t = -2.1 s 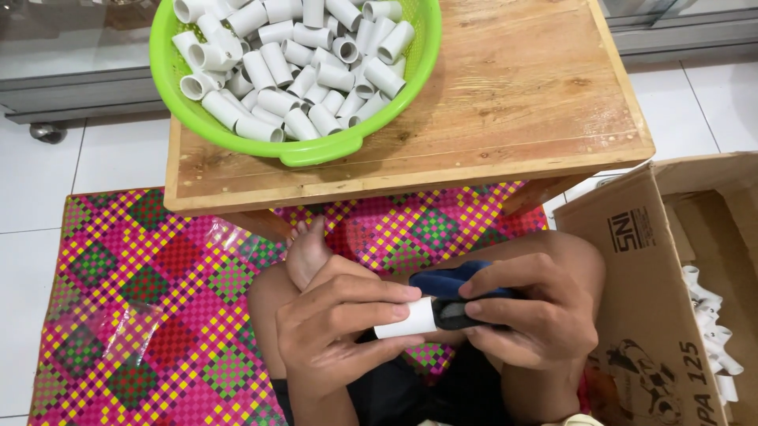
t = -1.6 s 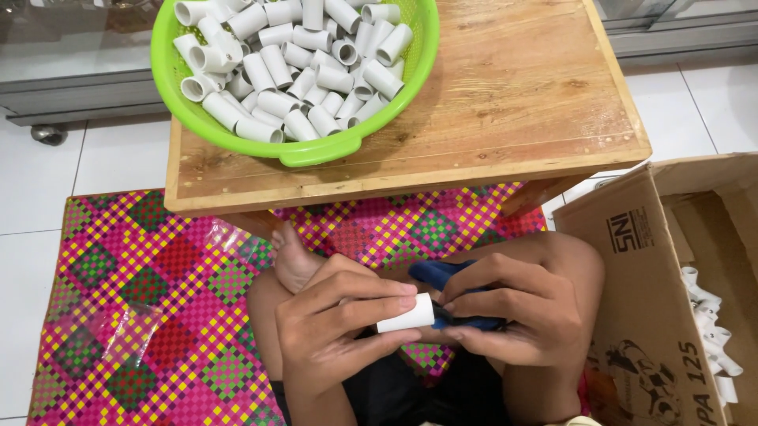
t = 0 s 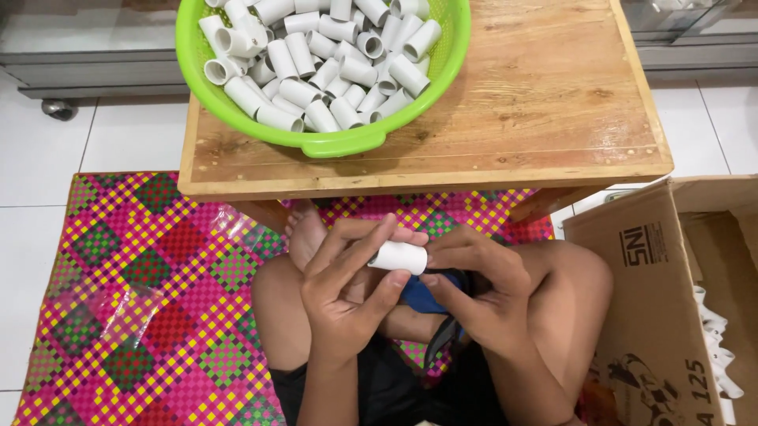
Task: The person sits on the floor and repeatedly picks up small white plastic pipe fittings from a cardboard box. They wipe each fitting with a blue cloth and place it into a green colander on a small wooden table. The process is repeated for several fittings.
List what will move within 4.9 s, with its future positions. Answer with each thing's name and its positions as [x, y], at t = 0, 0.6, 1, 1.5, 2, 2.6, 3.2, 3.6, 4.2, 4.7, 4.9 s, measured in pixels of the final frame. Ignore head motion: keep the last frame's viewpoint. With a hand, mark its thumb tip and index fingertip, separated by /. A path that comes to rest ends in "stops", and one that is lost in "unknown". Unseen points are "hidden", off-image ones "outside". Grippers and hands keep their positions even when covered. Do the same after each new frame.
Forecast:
blue cloth with black edging: [434, 299] [440, 321] [417, 305] [437, 280] [438, 330] [446, 254] [440, 337] [420, 337] [437, 286] [440, 342] [428, 321]
white plastic pipe fitting: [399, 257] [405, 275] [401, 263] [400, 255] [409, 274] [397, 268] [405, 294] [399, 290] [392, 264] [403, 298] [399, 287]
left hand: [403, 268]/[394, 223] [410, 289]/[399, 259] [414, 281]/[391, 244] [414, 268]/[386, 234] [407, 289]/[410, 270] [413, 281]/[374, 251] [412, 304]/[395, 286] [413, 307]/[374, 274] [409, 276]/[369, 249] [414, 306]/[386, 291] [418, 306]/[380, 278]
right hand: [423, 274]/[428, 264] [441, 265]/[424, 260] [429, 283]/[455, 249] [420, 280]/[445, 256] [435, 277]/[397, 255] [416, 289]/[433, 279] [427, 282]/[399, 285] [416, 302]/[417, 284] [415, 281]/[418, 269] [433, 290]/[413, 286] [425, 294]/[422, 274]

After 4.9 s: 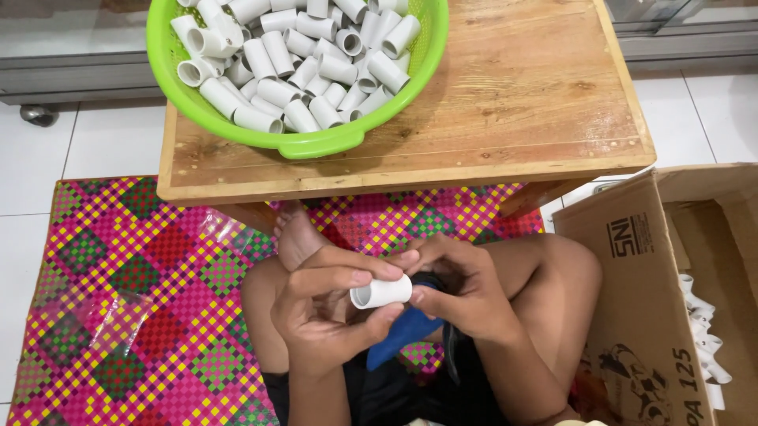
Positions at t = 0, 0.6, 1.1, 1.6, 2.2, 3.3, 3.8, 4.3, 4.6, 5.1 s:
blue cloth with black edging: [415, 322] [438, 276] [432, 275] [439, 267] [434, 271] [447, 263] [430, 265] [428, 265] [443, 262] [430, 267]
white plastic pipe fitting: [381, 290] [389, 263] [398, 253] [409, 242] [410, 243] [425, 244] [411, 231] [412, 227] [421, 237] [410, 227]
left hand: [401, 308]/[361, 281] [406, 285]/[383, 248] [399, 265]/[398, 214] [412, 253]/[406, 198] [405, 251]/[398, 204] [420, 253]/[422, 205] [410, 247]/[403, 198] [408, 241]/[395, 187] [422, 249]/[415, 206] [405, 243]/[394, 200]
right hand: [411, 295]/[408, 274] [430, 279]/[431, 257] [433, 274]/[436, 258] [430, 265]/[436, 250] [435, 254]/[444, 246] [449, 241]/[455, 232] [431, 256]/[437, 243] [427, 252]/[435, 243] [442, 240]/[452, 233] [431, 255]/[436, 249]

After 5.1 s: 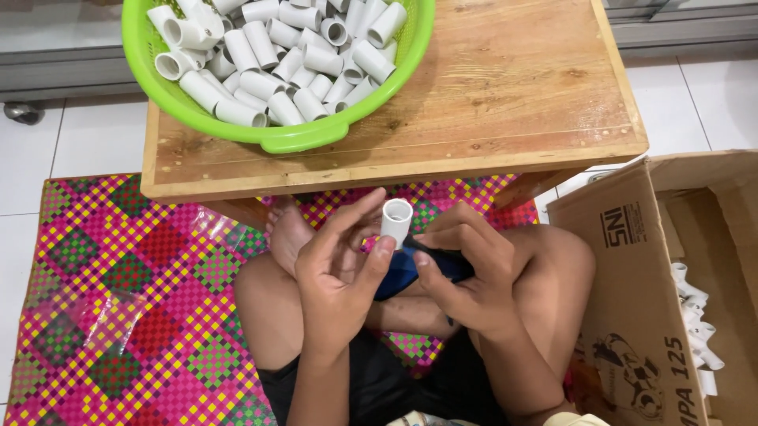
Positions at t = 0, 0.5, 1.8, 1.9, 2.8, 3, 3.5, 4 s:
blue cloth with black edging: [417, 263] [429, 256] [433, 248] [422, 252] [419, 255] [428, 255] [416, 256] [421, 254]
white plastic pipe fitting: [396, 222] [408, 227] [413, 229] [400, 223] [397, 225] [410, 236] [398, 225] [396, 219]
left hand: [390, 239]/[379, 196] [406, 245]/[401, 202] [417, 249]/[401, 205] [404, 240]/[388, 197] [399, 236]/[391, 194] [408, 243]/[407, 201] [397, 237]/[387, 198] [399, 232]/[386, 178]
right hand: [417, 250]/[423, 244] [436, 238]/[438, 232] [438, 226]/[443, 227] [428, 234]/[430, 233] [421, 237]/[425, 231] [437, 230]/[443, 229] [423, 233]/[426, 229] [423, 232]/[428, 228]

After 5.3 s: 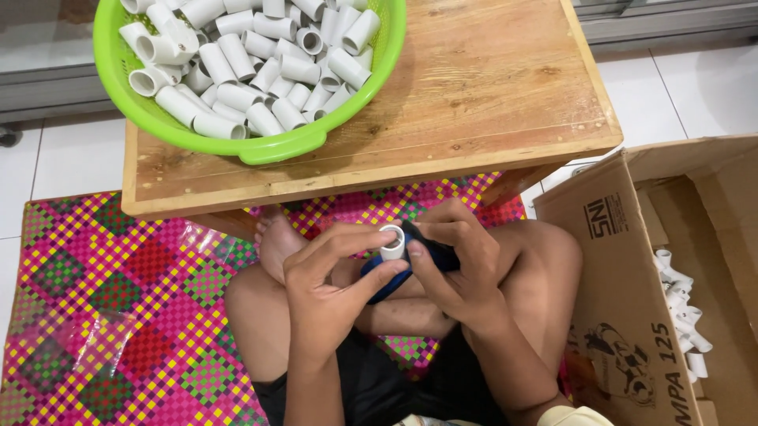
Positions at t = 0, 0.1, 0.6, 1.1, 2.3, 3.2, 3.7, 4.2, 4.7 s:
blue cloth with black edging: [409, 260] [405, 263] [407, 261] [402, 267] [404, 269] [406, 258] [424, 299] [403, 278] [420, 259]
white plastic pipe fitting: [392, 243] [384, 240] [384, 230] [358, 226] [372, 243] [360, 243] [377, 254] [368, 251] [372, 244]
left hand: [405, 260]/[389, 239] [400, 258]/[383, 236] [392, 245]/[383, 200] [368, 240]/[350, 200] [373, 250]/[366, 210] [372, 248]/[351, 214] [379, 267]/[374, 245] [379, 264]/[354, 232] [378, 257]/[360, 226]
right hand: [411, 244]/[417, 234] [405, 248]/[413, 242] [404, 244]/[413, 236] [405, 240]/[409, 238] [399, 248]/[407, 236] [390, 267]/[398, 249] [405, 249]/[394, 248] [395, 267]/[399, 255] [399, 257]/[400, 242]

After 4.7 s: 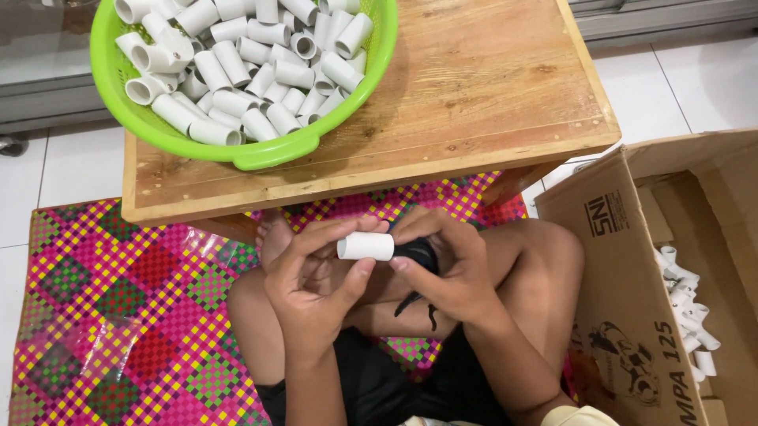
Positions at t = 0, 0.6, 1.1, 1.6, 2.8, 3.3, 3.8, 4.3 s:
blue cloth with black edging: [415, 260] [536, 289] [705, 267] [497, 169] [730, 417] [729, 415] hidden hidden
white plastic pipe fitting: [366, 246] [402, 275] [730, 278] outside hidden hidden hidden hidden
left hand: [372, 260]/[353, 229] [409, 293]/[372, 264] [723, 297]/[725, 260] outside [684, 328]/[683, 327] outside [326, 48]/[335, 16] [209, 99]/[248, 83]
right hand: [393, 258]/[395, 244] [559, 231]/[544, 235] outside/[730, 189] [529, 296]/[525, 297] [737, 361]/[739, 336] [732, 347]/outside unknown

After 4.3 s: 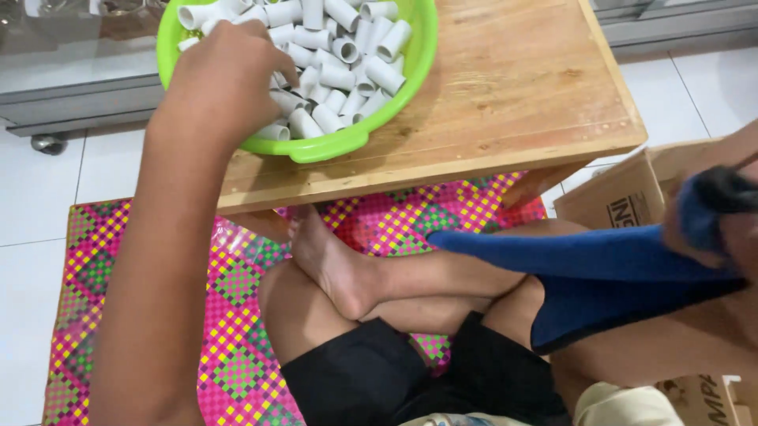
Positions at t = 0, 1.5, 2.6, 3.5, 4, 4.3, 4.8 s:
blue cloth with black edging: hidden [433, 231] [440, 241] [461, 235] [464, 231] [438, 247] [453, 245]
white plastic pipe fitting: hidden [400, 218] [429, 201] [434, 207] [433, 214] [426, 209] [427, 208]
left hand: [256, 100]/[292, 86] [393, 246]/[375, 233] [431, 226]/[407, 225] [434, 241]/[429, 243] [431, 244]/[412, 245] [417, 237]/[405, 239] [429, 242]/[411, 248]

